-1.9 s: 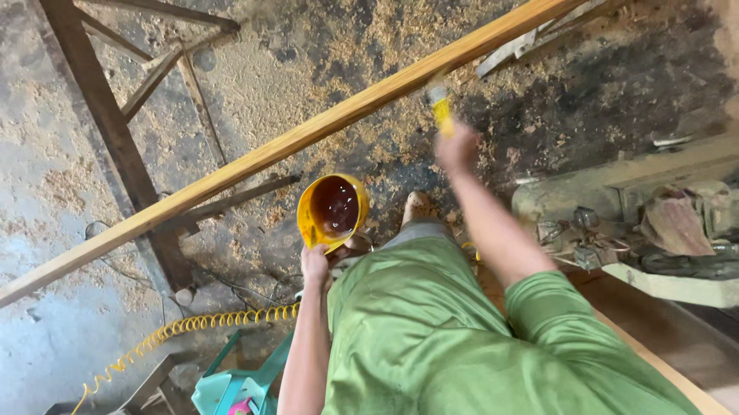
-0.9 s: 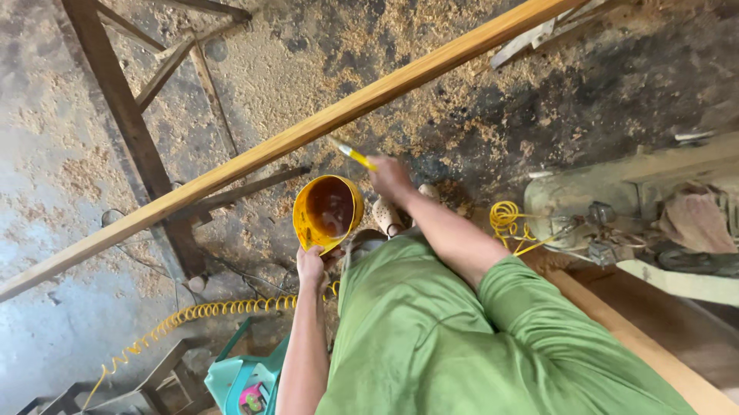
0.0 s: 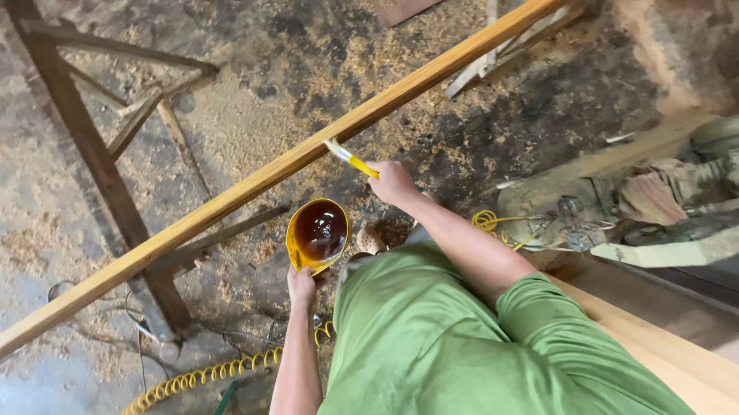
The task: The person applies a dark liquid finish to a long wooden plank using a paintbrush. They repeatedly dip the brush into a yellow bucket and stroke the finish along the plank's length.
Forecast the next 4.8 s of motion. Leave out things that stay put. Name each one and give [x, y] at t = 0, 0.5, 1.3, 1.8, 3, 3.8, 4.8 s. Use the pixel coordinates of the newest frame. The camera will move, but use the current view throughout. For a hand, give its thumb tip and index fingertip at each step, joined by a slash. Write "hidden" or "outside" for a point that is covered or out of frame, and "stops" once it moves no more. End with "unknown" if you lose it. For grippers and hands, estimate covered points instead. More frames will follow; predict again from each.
yellow plastic bucket: [319, 235] [371, 192] [431, 161] [440, 147] [454, 127] [522, 75] [618, 38]
yellow-handled paintbrush: [358, 164] [499, 68] [627, 3] [546, 46] [521, 70] outside [682, 12]
left hand: [313, 268]/[311, 253] [366, 225]/[365, 213] [431, 194]/[429, 186] [439, 179]/[436, 168] [438, 150]/[436, 136] [517, 100]/[511, 92] [585, 47]/[569, 25]
right hand: [371, 175]/[365, 160] [504, 88]/[501, 79] [608, 30]/[608, 22] [552, 63]/[549, 60] [533, 86]/[530, 73] outside [705, 18]/[697, 24]

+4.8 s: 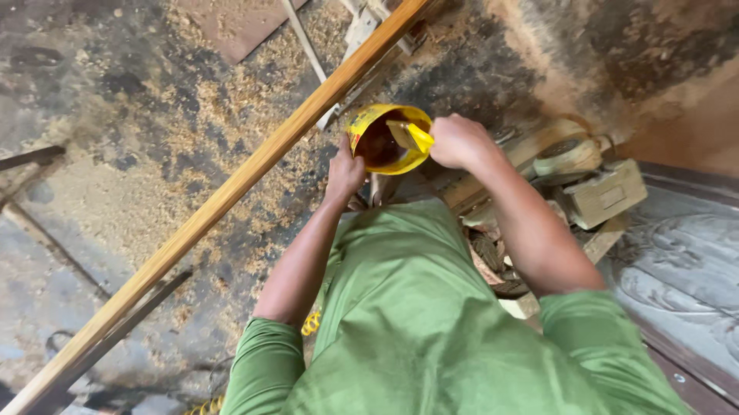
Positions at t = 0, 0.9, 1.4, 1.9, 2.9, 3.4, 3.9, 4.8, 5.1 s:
yellow plastic bucket: [390, 139] [422, 84] [396, 104] [395, 101] [375, 126] [360, 144] [321, 195] [289, 231] [289, 234]
yellow-handled paintbrush: [418, 137] outside [477, 18] [453, 26] [455, 36] [441, 30] [383, 90] [374, 88] [326, 142]
left hand: [356, 159]/[341, 130] [397, 112]/[395, 94] [382, 130]/[382, 121] [382, 134]/[382, 122] [369, 161]/[365, 148] [360, 185]/[361, 173] [323, 232]/[321, 218] [291, 267]/[287, 252] [292, 270]/[289, 256]
right hand: [437, 147]/[437, 146] outside [493, 32]/[490, 23] [458, 45]/[458, 34] [472, 53]/[472, 38] [445, 56]/[441, 46] [401, 109]/[396, 95] [381, 115]/[375, 110] [351, 156]/[344, 147]

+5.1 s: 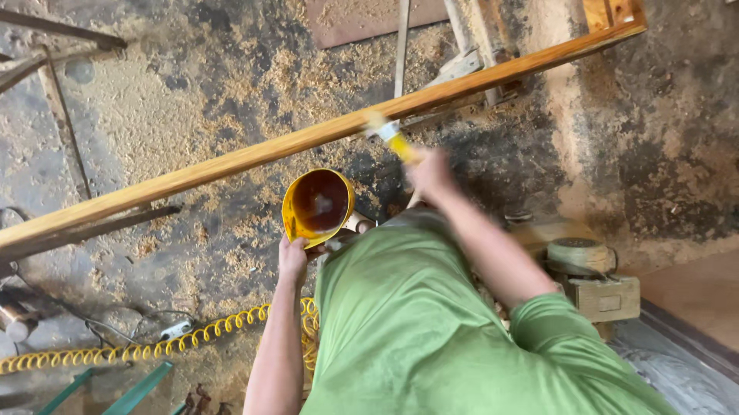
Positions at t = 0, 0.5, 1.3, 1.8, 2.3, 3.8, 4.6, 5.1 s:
yellow plastic bucket: [318, 207] [304, 214] [300, 215] [280, 210] [238, 193] outside outside outside
yellow-handled paintbrush: [396, 141] [425, 132] [498, 55] [342, 76] [299, 61] outside outside outside
left hand: [305, 241]/[308, 228] [298, 250]/[300, 237] [306, 253]/[292, 236] [283, 248]/[265, 226] [256, 238]/[252, 220] [15, 407]/[6, 397] outside outside
right hand: [412, 163]/[409, 152] [425, 148]/[423, 149] [491, 83]/[492, 79] [360, 86]/[359, 83] [300, 103]/[293, 96] outside outside outside

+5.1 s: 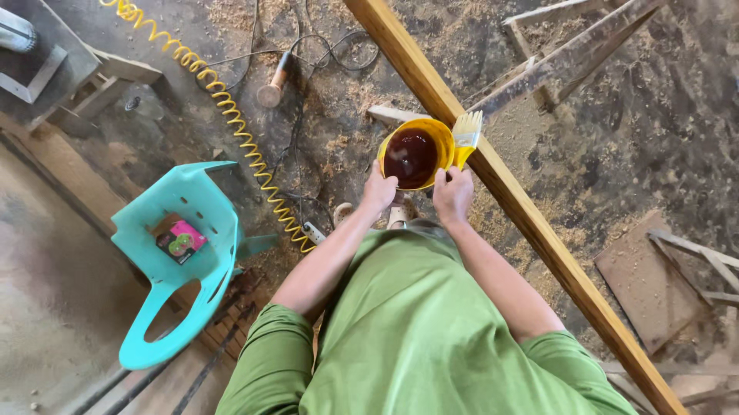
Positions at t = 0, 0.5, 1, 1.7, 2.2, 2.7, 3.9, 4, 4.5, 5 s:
yellow plastic bucket: [416, 153] [417, 148] [414, 150] [424, 150] [420, 151] [418, 152] [409, 126] [397, 117] [312, 87] [239, 28]
yellow-handled paintbrush: [463, 148] [464, 143] [464, 143] [466, 146] [468, 147] [466, 147] [467, 105] [467, 94] [402, 12] outside
left hand: [393, 179]/[383, 157] [395, 172]/[379, 153] [443, 352]/[446, 291] [409, 162]/[402, 142] [391, 155]/[373, 144] [392, 160]/[375, 138] [379, 144]/[359, 118] [366, 136]/[348, 112] [272, 99]/[267, 77] [191, 46]/[201, 36]
right hand: [440, 167]/[446, 174] [443, 166]/[448, 175] [446, 170]/[448, 179] [448, 165]/[450, 176] [448, 168]/[451, 178] [445, 171]/[448, 176] [456, 133]/[452, 141] [458, 123]/[453, 130] [427, 67]/[408, 53] outside

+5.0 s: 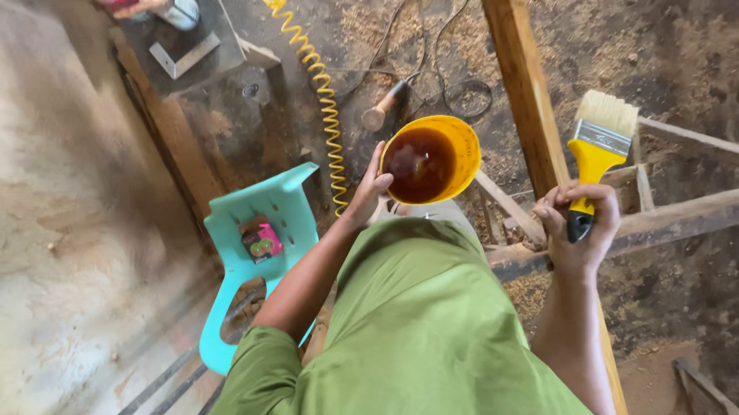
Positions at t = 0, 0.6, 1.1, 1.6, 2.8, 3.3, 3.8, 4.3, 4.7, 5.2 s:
yellow plastic bucket: [430, 160] [437, 14] outside outside outside outside outside outside outside outside
yellow-handled paintbrush: [596, 159] outside outside outside outside outside outside outside outside outside
left hand: [390, 176]/[384, 141] [395, 34]/[409, 19] outside outside outside outside outside outside outside outside
right hand: [544, 204]/[568, 197] [708, 22]/[671, 1] outside outside outside outside outside outside outside outside

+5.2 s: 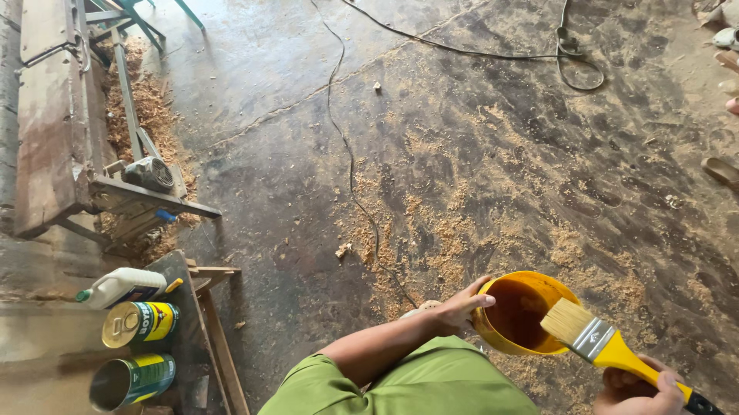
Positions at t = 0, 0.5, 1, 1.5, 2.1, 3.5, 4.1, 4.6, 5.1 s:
yellow plastic bucket: [527, 312] [526, 318] [531, 320] [533, 308] [563, 302] outside outside outside outside
yellow-handled paintbrush: [618, 352] [617, 362] [617, 378] [584, 347] [605, 332] outside outside outside outside
left hand: [492, 300]/[490, 278] [490, 305]/[489, 283] [494, 303]/[493, 282] [504, 289]/[510, 268] [538, 280]/[546, 259] outside outside outside outside
right hand: [664, 378]/[643, 364] [658, 391]/[643, 374] [669, 407]/[651, 397] [604, 366]/[603, 360] [613, 338]/[613, 339] outside outside outside outside

